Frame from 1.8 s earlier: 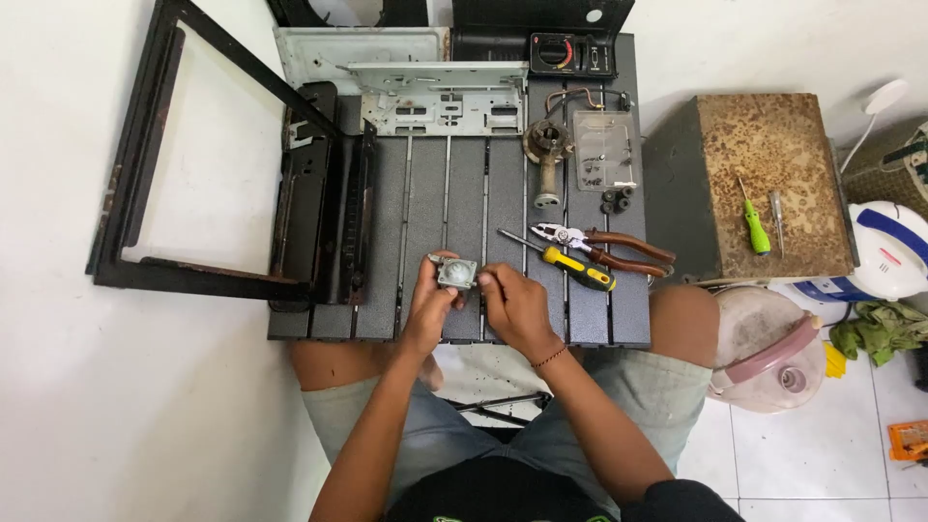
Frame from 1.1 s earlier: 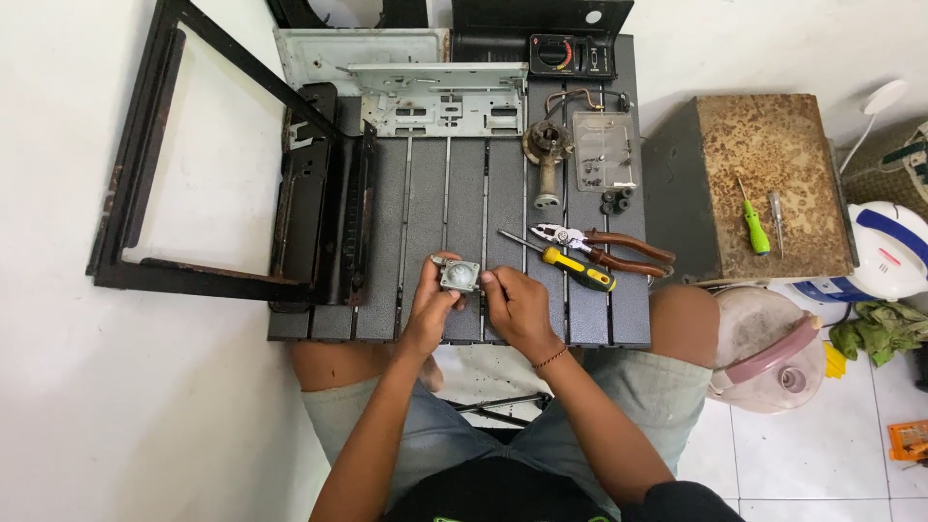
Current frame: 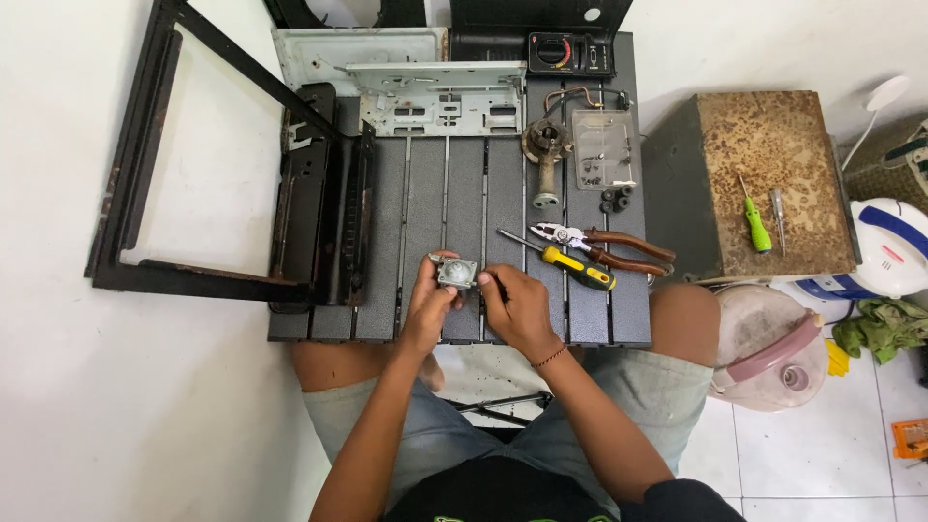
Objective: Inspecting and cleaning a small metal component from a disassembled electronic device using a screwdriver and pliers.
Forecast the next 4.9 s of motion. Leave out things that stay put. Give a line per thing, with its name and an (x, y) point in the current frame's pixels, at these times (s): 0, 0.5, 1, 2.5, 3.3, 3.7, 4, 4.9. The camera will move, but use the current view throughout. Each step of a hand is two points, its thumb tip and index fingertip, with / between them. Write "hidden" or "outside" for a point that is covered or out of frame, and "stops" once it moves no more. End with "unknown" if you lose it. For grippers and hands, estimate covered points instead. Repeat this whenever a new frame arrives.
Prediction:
right hand: (483, 272)/(481, 281) (475, 282)/(478, 284) (481, 277)/(478, 286) (477, 279)/(483, 296) (484, 281)/(481, 302) (489, 282)/(494, 295) (493, 281)/(503, 300) (488, 281)/(481, 275)

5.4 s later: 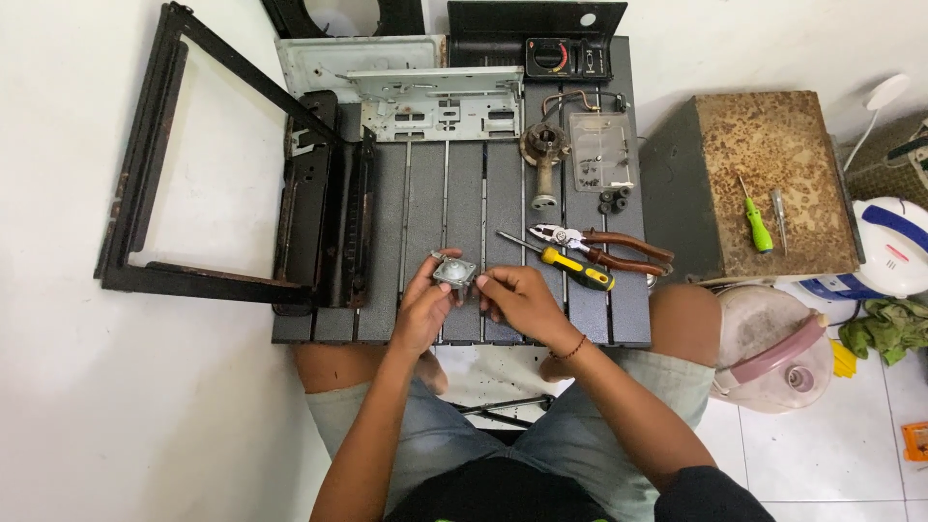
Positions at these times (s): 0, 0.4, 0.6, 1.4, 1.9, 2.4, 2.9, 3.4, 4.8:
right hand: (483, 279)/(474, 294) (483, 283)/(481, 285) (483, 276)/(480, 297) (481, 272)/(480, 284) (482, 277)/(482, 278) (482, 273)/(482, 267) stops

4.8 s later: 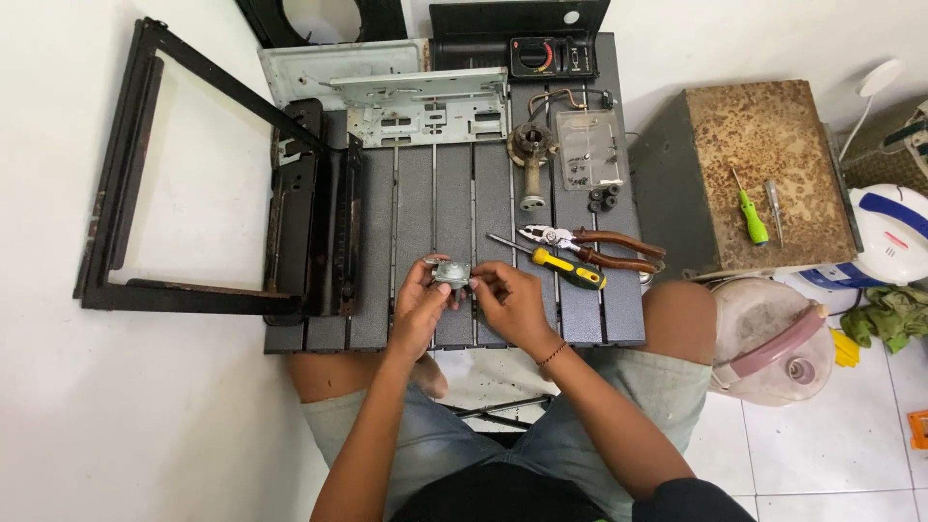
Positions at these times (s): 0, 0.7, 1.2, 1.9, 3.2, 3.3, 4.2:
small gray metal gas valve: (451, 274) (451, 276) (453, 277) (452, 275) (453, 274) (456, 277) (431, 272)
left hand: (447, 287)/(446, 261) (458, 286)/(449, 261) (471, 297)/(452, 262) (448, 285)/(451, 263) (456, 292)/(451, 262) (458, 294)/(450, 260) (411, 263)/(430, 261)

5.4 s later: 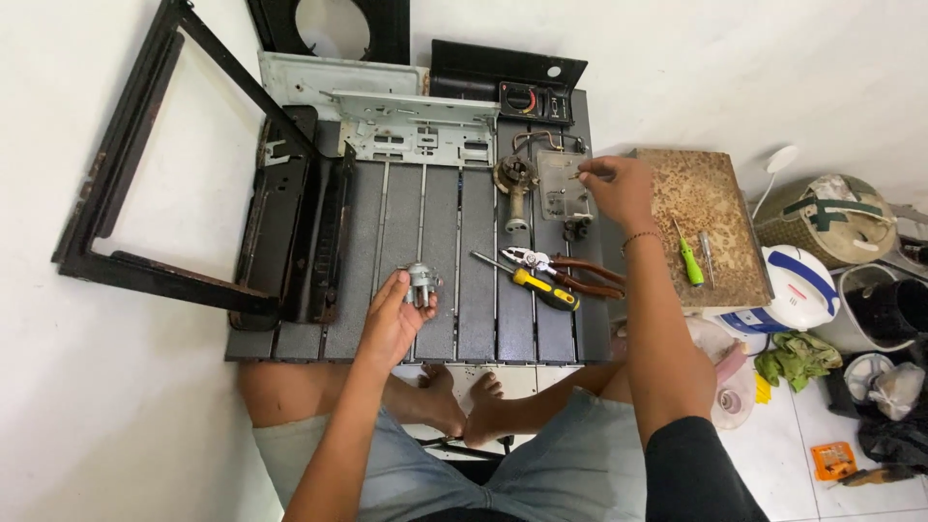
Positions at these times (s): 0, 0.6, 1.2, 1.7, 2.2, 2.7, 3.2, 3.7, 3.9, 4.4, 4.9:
small gray metal gas valve: (420, 281) (421, 282) (423, 282) (436, 286) (450, 284) (454, 289) (455, 289) (455, 289) (456, 289) (456, 290) (465, 302)
left hand: (403, 272)/(420, 274) (403, 272)/(421, 274) (405, 275)/(423, 272) (440, 302)/(435, 274) (448, 303)/(444, 266) (453, 309)/(440, 267) (457, 312)/(443, 267) (447, 299)/(439, 274) (452, 308)/(435, 267) (455, 310)/(438, 283) (457, 320)/(455, 279)
right hand: (581, 174)/(580, 167) (572, 176)/(574, 173) (582, 170)/(586, 167) (575, 179)/(577, 177) (465, 303)/(468, 271) (470, 297)/(469, 271) (472, 300)/(465, 271) (470, 298)/(467, 280) (475, 299)/(471, 272) (468, 302)/(463, 287) (473, 310)/(463, 323)

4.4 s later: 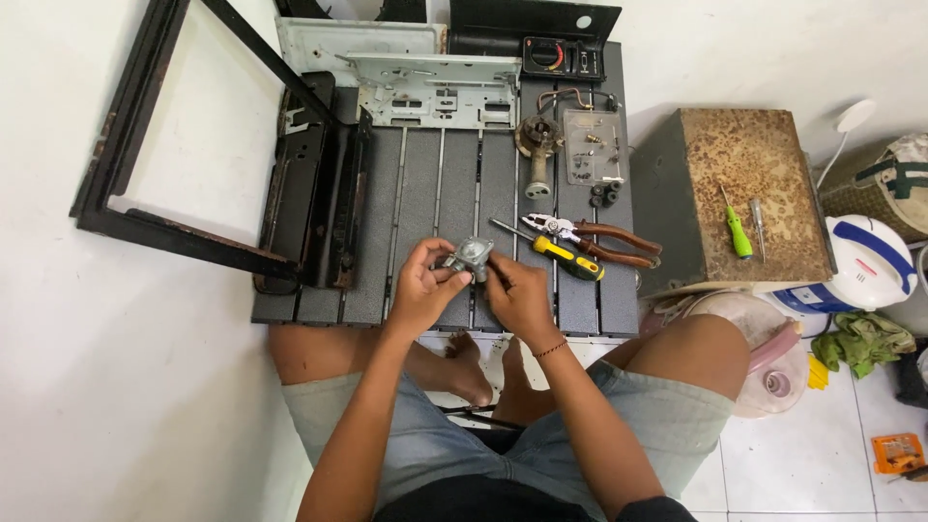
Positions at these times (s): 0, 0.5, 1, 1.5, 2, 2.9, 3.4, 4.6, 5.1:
left hand: (469, 276)/(453, 249) (471, 286)/(470, 245) (466, 275)/(452, 239) (468, 274)/(464, 242) (470, 277)/(462, 240) (467, 272)/(463, 243) (461, 262)/(465, 261) stops
right hand: (485, 269)/(479, 253) (488, 276)/(477, 289) (485, 265)/(482, 258) (485, 268)/(487, 272) (486, 266)/(486, 273) (482, 271)/(488, 280) (493, 272)/(487, 269) (477, 271)/(476, 255) (483, 264)/(482, 250)

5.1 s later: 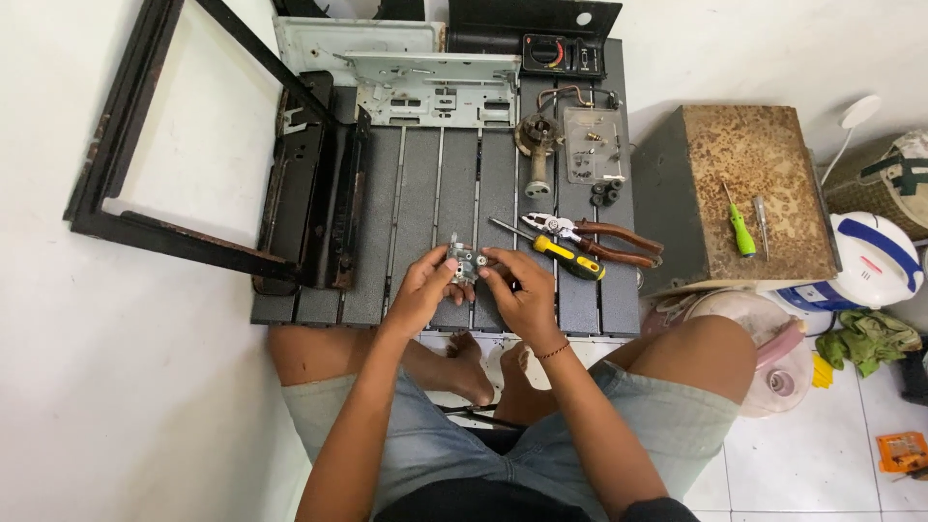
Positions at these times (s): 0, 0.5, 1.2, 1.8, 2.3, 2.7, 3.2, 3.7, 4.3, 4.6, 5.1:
left hand: (454, 262)/(469, 251) (457, 267)/(469, 249) (466, 285)/(463, 242) (465, 288)/(465, 240) (467, 288)/(468, 241) (467, 289)/(468, 240) (460, 267)/(463, 238) (463, 269)/(469, 240) (463, 274)/(469, 246) (464, 276)/(470, 247) (463, 268)/(471, 255)

